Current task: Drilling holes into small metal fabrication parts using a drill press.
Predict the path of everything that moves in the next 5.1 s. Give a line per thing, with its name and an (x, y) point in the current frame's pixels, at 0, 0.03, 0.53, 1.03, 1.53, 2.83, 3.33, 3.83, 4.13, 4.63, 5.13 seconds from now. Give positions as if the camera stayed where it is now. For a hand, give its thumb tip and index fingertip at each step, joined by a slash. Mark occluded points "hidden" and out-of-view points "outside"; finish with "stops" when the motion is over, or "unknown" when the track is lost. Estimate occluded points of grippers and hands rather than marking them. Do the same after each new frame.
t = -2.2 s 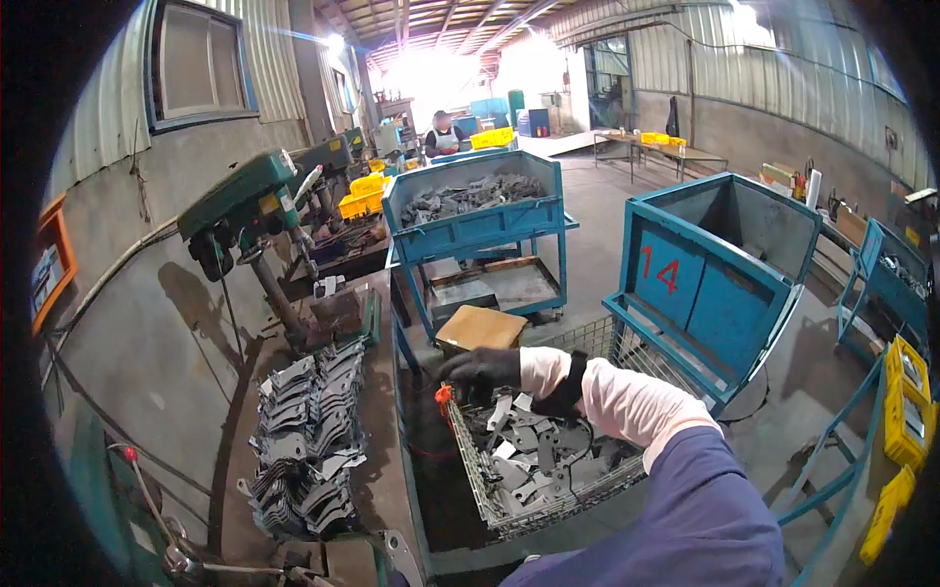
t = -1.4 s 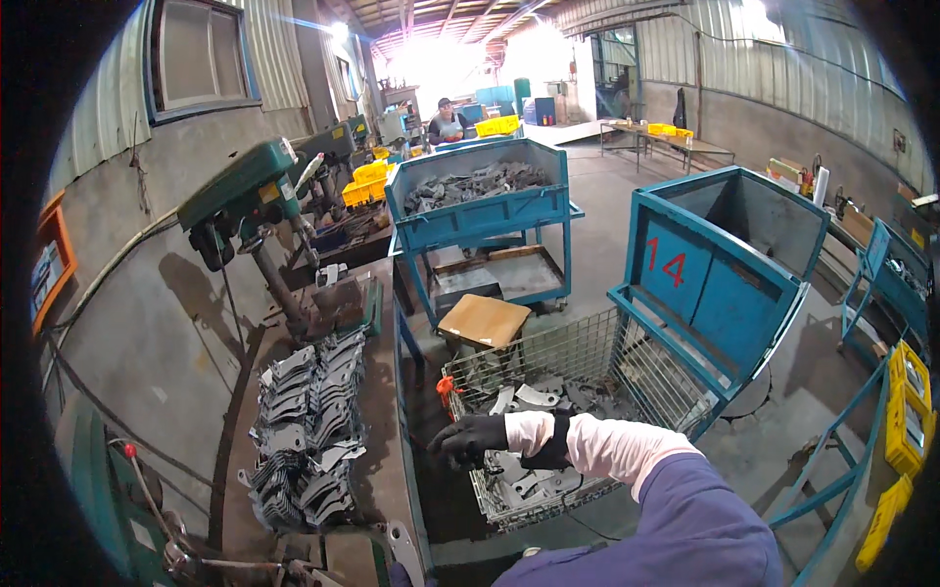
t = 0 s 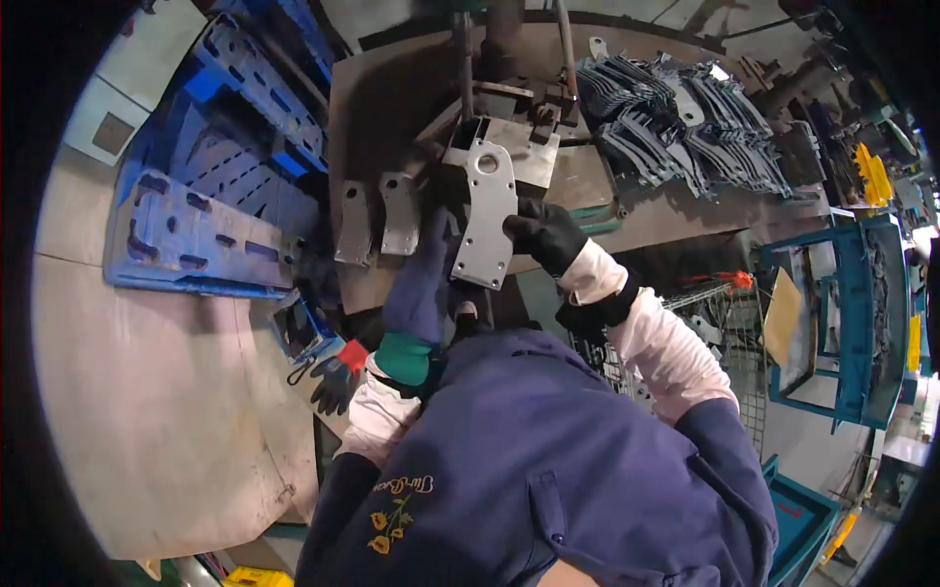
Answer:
curved gray metal plate with holes: (486, 214) (485, 217) (460, 232) (432, 237) (414, 222) hidden hidden hidden hidden hidden hidden
stack of curved gray metal plates: (399, 214) (399, 214) (399, 214) (399, 214) (413, 225) (420, 232) (480, 246) (679, 453) (653, 564) outside outside
stack of curved gray metal plates: (354, 223) (354, 223) (354, 223) (354, 223) (354, 223) (373, 218) (430, 240) (633, 360) (683, 422) (664, 546) outside
left hand: (451, 256)/(445, 215) (446, 252)/(446, 215) (433, 276)/(419, 234) (402, 288)/(381, 254) (337, 247)/(328, 227) (381, 211)/(375, 206) (514, 246)/(515, 235) (631, 366)/(634, 357) (673, 419)/(666, 414) (664, 545)/(664, 540) outside
right hand: (509, 224)/(493, 214) (507, 225)/(492, 214) (478, 234)/(463, 226) (446, 247)/(443, 245) (426, 226)/(428, 215) (417, 230)/(422, 226) (472, 251)/(470, 259) (671, 453)/(670, 439) (645, 555)/(648, 544) outside outside

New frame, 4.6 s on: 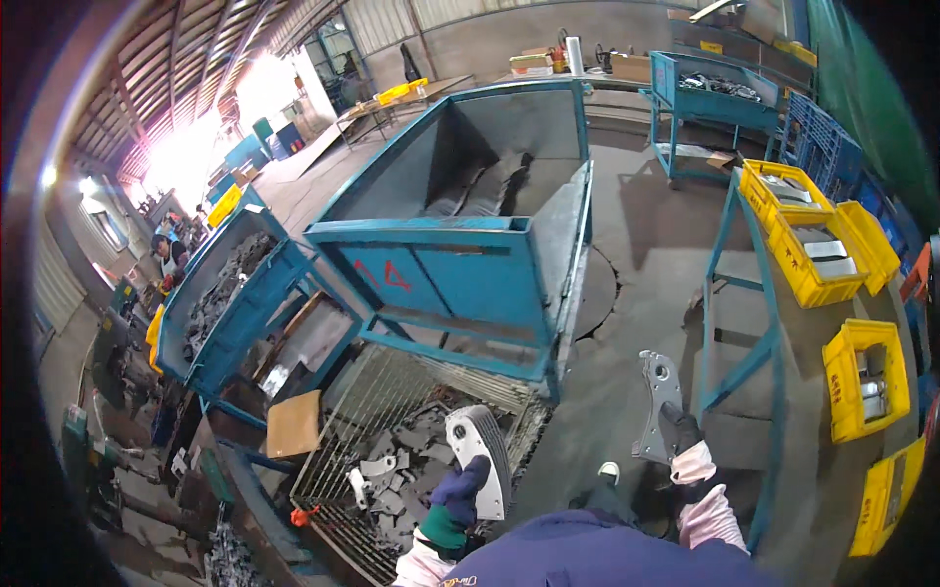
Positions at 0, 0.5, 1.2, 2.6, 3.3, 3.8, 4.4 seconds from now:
stack of curved gray metal plates: (661, 406) (711, 335) (623, 223) (504, 234) (502, 240) hidden hidden
stack of curved gray metal plates: (483, 458) (616, 329) (581, 260) (536, 285) (538, 272) (538, 246) (538, 216)
left hand: (481, 470)/(481, 457) (623, 322)/(621, 322) (584, 255)/(579, 257) (537, 277)/(525, 297) (542, 266)/(534, 280) (534, 231)/(535, 246) (546, 202)/(531, 219)
right hand: (665, 408)/(661, 404) (713, 344)/(706, 350) (632, 238)/(629, 248) (503, 260)/(512, 246) (499, 268)/(510, 263) (526, 238)/(525, 253) (533, 218)/(533, 228)

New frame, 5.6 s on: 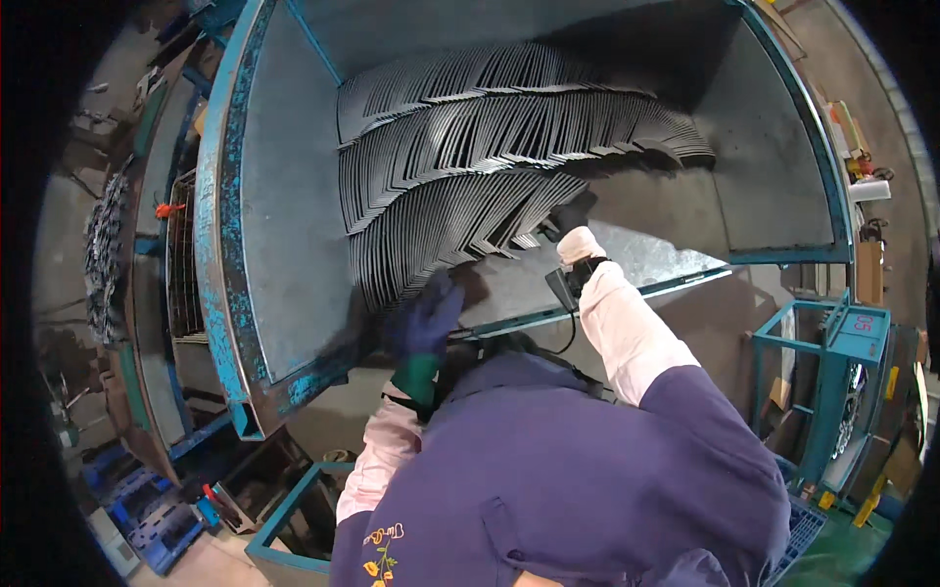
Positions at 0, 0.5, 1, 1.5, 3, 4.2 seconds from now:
stack of curved gray metal plates: (555, 205) (542, 207) (535, 211) (513, 206) (529, 210) hidden
left hand: (455, 296)/(433, 274) (507, 254)/(519, 257) (492, 256)/(510, 260) (462, 292)/(472, 284) (408, 460)/(408, 463) (263, 521)/(270, 514)
right hand: (543, 222)/(543, 218) (538, 204)/(543, 205) (526, 274)/(536, 262) (502, 239)/(512, 241) (421, 337)/(413, 331) (257, 411)/(259, 408)

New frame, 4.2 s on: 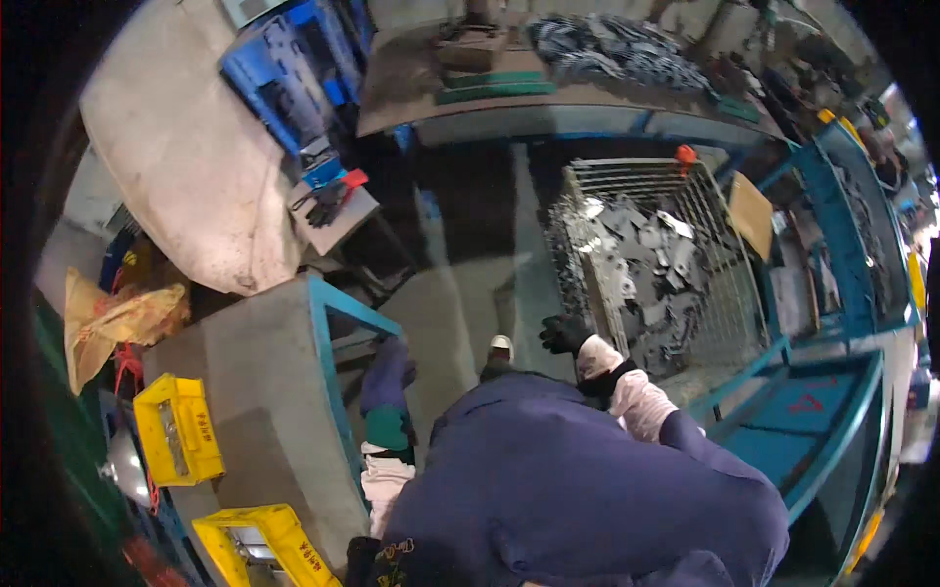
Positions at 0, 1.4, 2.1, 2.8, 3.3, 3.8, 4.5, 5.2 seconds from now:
curved gray metal plate with holes: hidden hidden (592, 68) (501, 32) (450, 45) (443, 54) stops
left hand: (398, 344)/(398, 343) (459, 123)/(451, 122) (461, 92)/(452, 97) (484, 45)/(483, 18) (449, 62)/(432, 37) (438, 73)/(427, 58) (448, 64)/(436, 45) (448, 66)/(438, 47)
right hand: (541, 325)/(534, 320) (577, 102)/(572, 102) (586, 76)/(585, 74) (528, 22)/(522, 27) (484, 25)/(477, 31) outside outside outside

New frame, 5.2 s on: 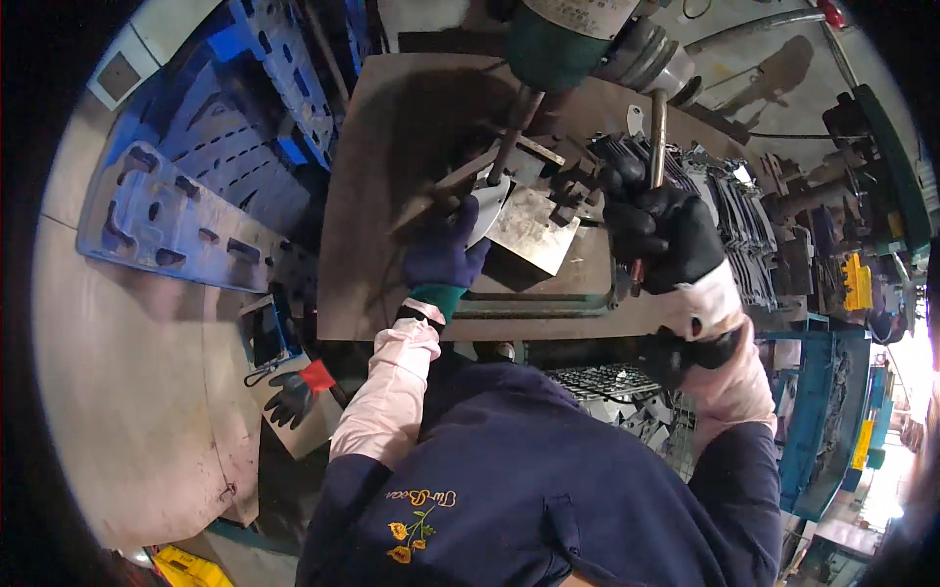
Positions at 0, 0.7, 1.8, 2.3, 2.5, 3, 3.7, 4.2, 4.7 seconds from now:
curved gray metal plate with holes: (483, 210) (485, 210) (484, 208) (484, 207) (477, 210) (481, 209) (480, 219) (381, 269) (362, 250)
drill press feed handle with red knob: (664, 73) (661, 70) (645, 62) (641, 69) (630, 67) (643, 61) (671, 66) (673, 72) (656, 67)
left hand: (483, 246)/(474, 200) (481, 244)/(472, 198) (477, 246)/(469, 203) (477, 247)/(467, 203) (474, 247)/(466, 202) (478, 244)/(470, 200) (469, 262)/(459, 217) (391, 304)/(362, 275) (381, 279)/(355, 250)
right hand: (647, 188)/(621, 167) (609, 154)/(590, 165) (602, 143)/(595, 137) (612, 110)/(616, 107) (616, 101)/(623, 98) (586, 154)/(572, 159) (739, 65)/(696, 46) (742, 92)/(688, 89) (701, 258)/(700, 255)

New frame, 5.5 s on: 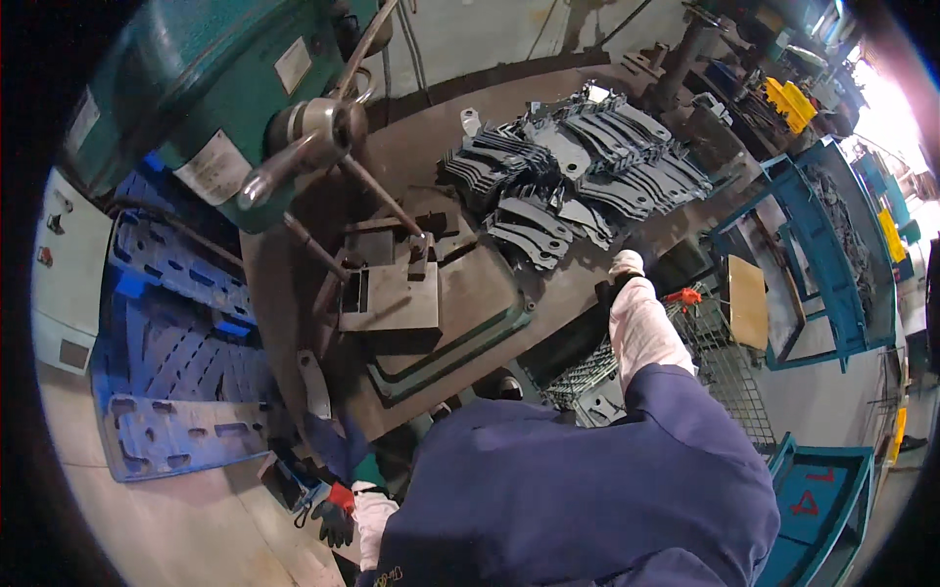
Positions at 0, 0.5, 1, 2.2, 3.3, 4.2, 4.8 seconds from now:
curved gray metal plate with holes: hidden hidden (605, 210) (420, 350) (359, 308) stops
drill press feed handle with red knob: (323, 135) (323, 135) (323, 135) (323, 135) (315, 136) (373, 107) (387, 98)
left hand: (345, 413)/(308, 412) (353, 424)/(319, 420) (354, 412)/(324, 402) (429, 398)/(401, 349) (374, 335)/(342, 308) stops
right hand: (629, 235)/(634, 242) (624, 213)/(635, 205) (614, 201)/(610, 186) (436, 302)/(440, 310) (345, 95)/(302, 127) (381, 212)/(371, 226) (396, 193)/(390, 194)

